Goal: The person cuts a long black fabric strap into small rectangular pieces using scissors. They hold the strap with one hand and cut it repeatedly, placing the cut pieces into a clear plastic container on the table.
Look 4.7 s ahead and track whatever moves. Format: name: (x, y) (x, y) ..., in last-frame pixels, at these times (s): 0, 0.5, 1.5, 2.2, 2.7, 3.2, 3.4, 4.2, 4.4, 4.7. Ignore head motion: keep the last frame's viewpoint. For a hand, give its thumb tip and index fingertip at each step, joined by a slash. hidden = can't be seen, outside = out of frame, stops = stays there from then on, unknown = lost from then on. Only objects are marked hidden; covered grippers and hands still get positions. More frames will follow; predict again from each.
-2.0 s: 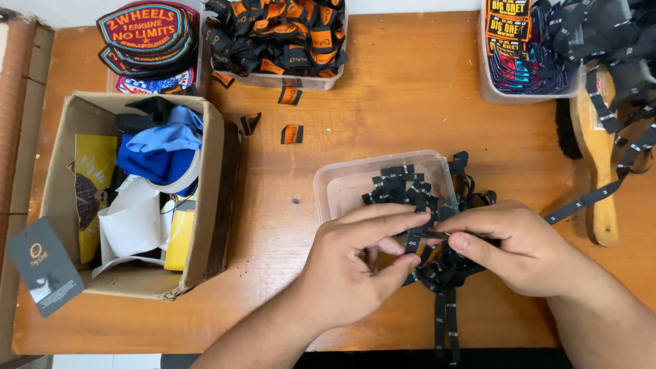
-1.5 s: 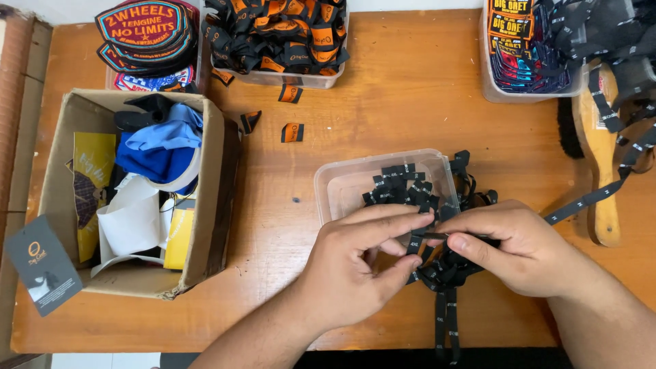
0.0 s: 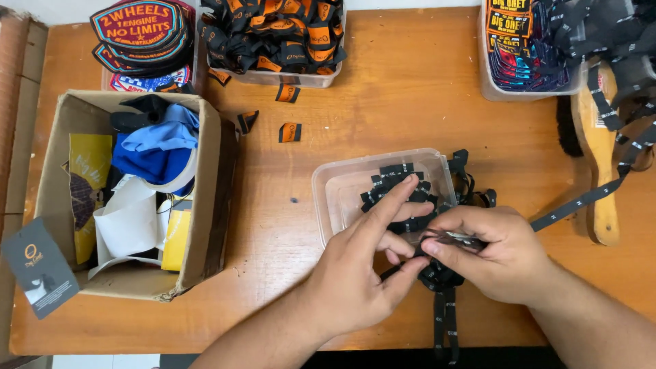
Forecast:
small black thread snips: (455, 240) (473, 220) (448, 236) (448, 231) (453, 242) (462, 237) (470, 227) (450, 238) stops
left hand: (424, 262)/(410, 181) (423, 270)/(436, 232) (415, 256)/(427, 215) (411, 259)/(422, 209) (417, 269)/(406, 172) (427, 264)/(412, 187) (430, 267)/(431, 248) (424, 257)/(426, 223) stops
right hand: (429, 247)/(431, 243) (453, 226)/(444, 207) (448, 242)/(425, 241) (448, 237)/(432, 242) (446, 250)/(418, 225) (433, 242)/(435, 237) (441, 231)/(438, 225) (452, 243)/(430, 235) stops

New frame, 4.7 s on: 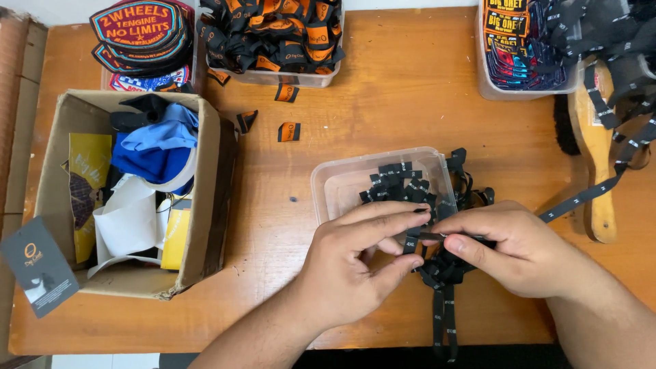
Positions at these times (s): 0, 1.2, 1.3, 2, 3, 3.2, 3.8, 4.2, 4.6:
small black thread snips: (447, 237) (447, 235) (447, 236) (446, 235) (462, 235) (475, 220) (452, 227) (444, 234) (442, 234)
left hand: (424, 256)/(425, 219) (420, 260)/(426, 216) (421, 260)/(426, 217) (422, 260)/(425, 209) (429, 261)/(408, 185) (434, 263)/(427, 243) (417, 250)/(416, 211) (420, 260)/(427, 218) (420, 259)/(428, 217)
right hand: (449, 243)/(425, 237) (449, 241)/(425, 240) (448, 242)/(424, 240) (447, 240)/(424, 241) (433, 244)/(430, 238) (442, 225)/(441, 221) (467, 230)/(444, 226) (455, 239)/(428, 233) (452, 238)/(425, 234)

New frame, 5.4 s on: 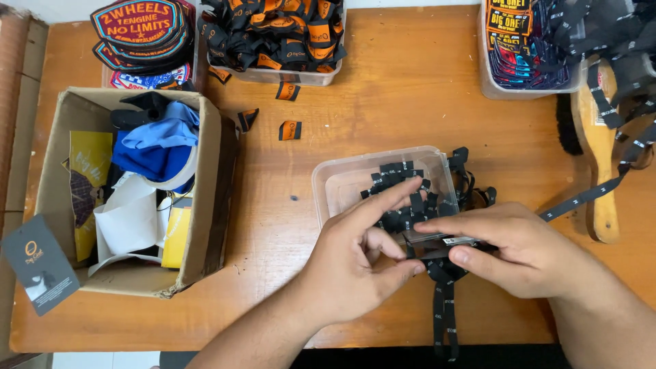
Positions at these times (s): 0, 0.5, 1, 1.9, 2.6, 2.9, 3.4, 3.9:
small black thread snips: (453, 243) (457, 238) (458, 244) (474, 233) (460, 224) (446, 236) (441, 235) (439, 236)
left hand: (422, 264)/(414, 178) (420, 274)/(410, 173) (426, 263)/(416, 193) (438, 281)/(431, 217) (412, 250)/(419, 212) (413, 259)/(425, 218) stops
right hand: (453, 254)/(419, 229) (454, 246)/(425, 205) (431, 256)/(427, 245) (440, 245)/(435, 238) (476, 229)/(443, 225) (462, 240)/(434, 233) (457, 239)/(430, 231) (453, 239)/(427, 238)

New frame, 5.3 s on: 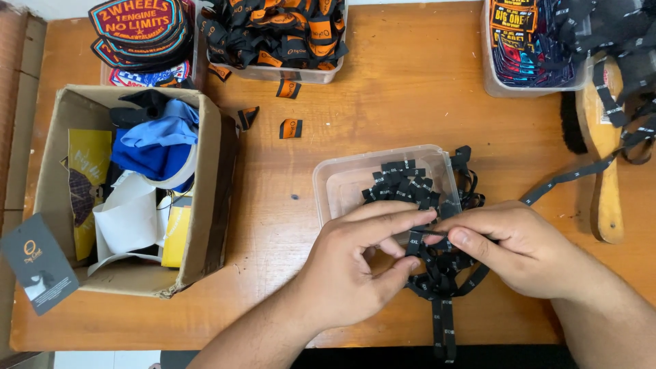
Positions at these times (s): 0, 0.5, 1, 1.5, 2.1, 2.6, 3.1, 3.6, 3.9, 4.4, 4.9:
small black thread snips: (443, 233) (449, 226) (455, 238) (455, 251) (457, 244) (459, 242) (481, 208) (478, 211) (450, 236) (445, 237) (445, 238)
long black fabric label strap: (443, 271) (442, 269) (442, 272) (441, 282) (445, 284) (445, 283) (448, 268) (447, 267) (445, 268) stops
left hand: (416, 260)/(432, 216) (407, 257)/(421, 199) (420, 273)/(418, 180) (418, 257)/(424, 202) (432, 263)/(436, 219) (433, 262)/(439, 221) (429, 265)/(420, 203) (420, 255)/(429, 222) (423, 262)/(430, 221) stops
right hand: (453, 238)/(428, 236) (463, 230)/(437, 223) (454, 242)/(422, 220) (428, 267)/(416, 237) (431, 260)/(409, 241) (431, 259)/(409, 242) (447, 225)/(451, 222) (479, 218)/(453, 202) (469, 240)/(447, 238) (461, 240)/(430, 235) (461, 240)/(429, 237)

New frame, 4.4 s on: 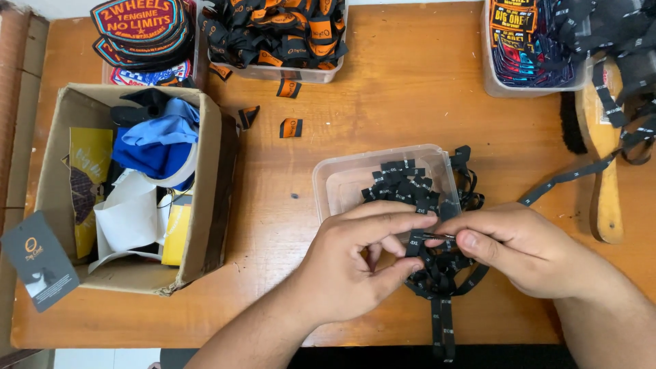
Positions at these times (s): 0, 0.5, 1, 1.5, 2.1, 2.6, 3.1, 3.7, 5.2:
small black thread snips: (445, 237) (445, 237) (444, 237) (445, 236) (449, 231) (462, 231) (475, 222) (462, 221) (446, 233)
left hand: (424, 261)/(432, 220) (421, 265)/(435, 223) (421, 263)/(432, 221) (420, 265)/(432, 221) (417, 263)/(425, 198) (420, 262)/(416, 178) (428, 262)/(415, 219) (413, 251)/(420, 215) (421, 258)/(429, 217)
right hand: (461, 240)/(430, 235) (461, 240)/(429, 236) (460, 240)/(430, 235) (460, 239)/(430, 239) (465, 235)/(438, 227) (441, 250)/(431, 218) (442, 234)/(446, 230) (479, 225)/(452, 224) (454, 238)/(428, 235)

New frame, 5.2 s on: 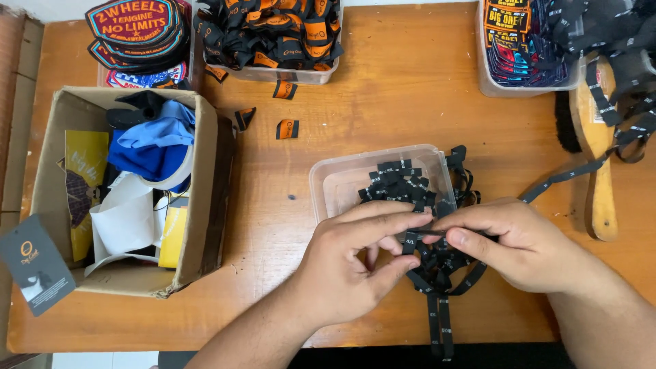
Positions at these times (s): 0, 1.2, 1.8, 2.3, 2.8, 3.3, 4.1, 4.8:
small black thread snips: (443, 233) (440, 233) (440, 233) (439, 234) (450, 243) (452, 237) (475, 217) (445, 225)
left hand: (418, 258)/(426, 217) (418, 261)/(426, 215) (417, 262)/(426, 216) (419, 260)/(424, 207) (415, 266)/(409, 176) (416, 273)/(415, 181) (424, 258)/(427, 243) (409, 246)/(420, 211)
right hand: (451, 238)/(425, 235) (450, 238)/(425, 236) (450, 239)/(425, 238) (449, 239)/(425, 238) (450, 252)/(422, 234) (450, 244)/(422, 214) (441, 222)/(440, 215) (462, 232)/(432, 223)

